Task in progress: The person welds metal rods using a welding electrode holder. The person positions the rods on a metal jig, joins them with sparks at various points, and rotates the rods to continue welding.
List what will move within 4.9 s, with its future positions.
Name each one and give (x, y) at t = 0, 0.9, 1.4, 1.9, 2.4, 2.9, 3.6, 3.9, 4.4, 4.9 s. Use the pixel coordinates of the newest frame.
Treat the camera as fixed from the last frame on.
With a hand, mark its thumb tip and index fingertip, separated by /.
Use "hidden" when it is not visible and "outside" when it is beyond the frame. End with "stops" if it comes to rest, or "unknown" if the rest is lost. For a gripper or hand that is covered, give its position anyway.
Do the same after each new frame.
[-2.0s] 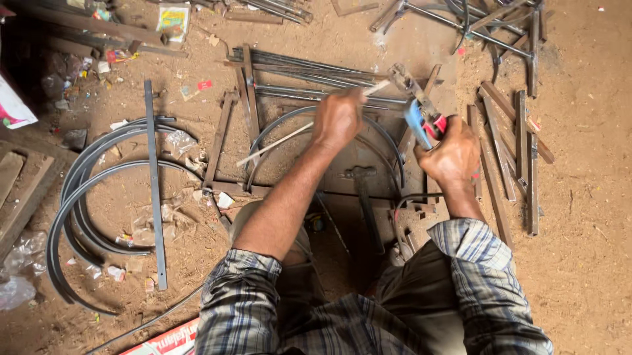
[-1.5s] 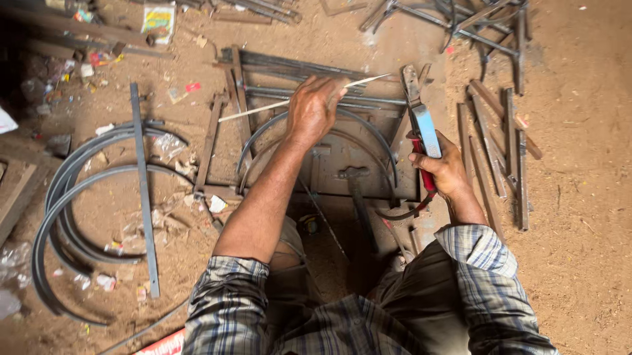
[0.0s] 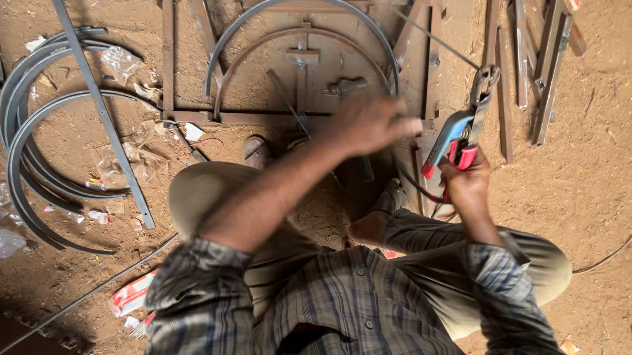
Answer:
red and blue welding electrode holder: (468, 133) (434, 160) (433, 155) (432, 158) (433, 158) (432, 162) (435, 157) (435, 157) (435, 156) (438, 161)
thin welding electrode rod: (439, 40) (415, 79) (412, 78) (411, 82) (411, 85) (415, 85) (412, 79) stops
left hand: (415, 125)/(398, 110) (430, 183)/(431, 180) (428, 178)/(428, 177) (427, 179)/(430, 176) (428, 178)/(432, 175) (428, 182)/(433, 179) stops
right hand: (441, 162)/(447, 153) (425, 178)/(438, 174) (428, 171)/(436, 168) (428, 175)/(435, 175) (428, 179)/(432, 175) (436, 180)/(437, 176) (431, 174)/(436, 172) (429, 177)/(434, 173) stops

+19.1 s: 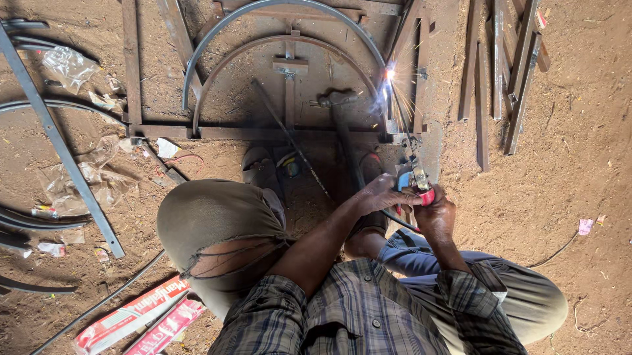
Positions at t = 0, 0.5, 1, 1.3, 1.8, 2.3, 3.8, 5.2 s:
red and blue welding electrode holder: (418, 177) (422, 178) (418, 175) (417, 175) (417, 176) (422, 175) (405, 97) (417, 107)
thin welding electrode rod: (400, 108) (405, 101) (399, 105) (400, 108) (401, 110) (405, 100) outside outside
left hand: (419, 203)/(417, 196) (415, 199)/(415, 194) (419, 201)/(417, 195) (418, 201)/(418, 192) (420, 202)/(417, 193) (418, 198)/(416, 188) (423, 126)/(417, 111) (428, 173)/(418, 147)
right hand: (411, 193)/(420, 189) (413, 193)/(421, 189) (411, 193)/(420, 190) (411, 192)/(420, 189) (412, 194)/(419, 189) (415, 189)/(421, 186) (395, 128)/(420, 102) (374, 140)/(380, 129)

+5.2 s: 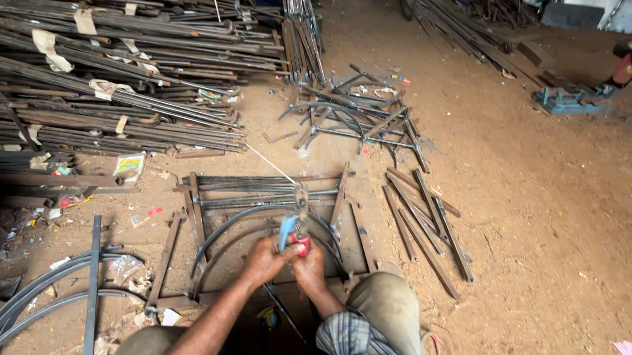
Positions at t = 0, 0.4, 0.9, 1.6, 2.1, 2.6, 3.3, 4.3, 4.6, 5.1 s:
red and blue welding electrode holder: (298, 222) (296, 237) (273, 233) (269, 234) stops
thin welding electrode rod: (272, 165) (255, 182) (237, 200) (238, 210) stops
left hand: (300, 250)/(299, 240) (295, 246)/(292, 236) (282, 246)/(282, 244) (279, 243)/(272, 247) (278, 244)/(272, 246) (280, 245)/(273, 249) (282, 246)/(277, 250) (275, 243)/(270, 245) (276, 243)/(271, 247) (279, 245)/(275, 249)
right hand: (291, 252)/(291, 243) (299, 248)/(295, 246) (281, 254)/(278, 247) (280, 252)/(277, 246) (277, 254)/(276, 248) (282, 252)/(278, 249) (278, 253)/(277, 250) stops

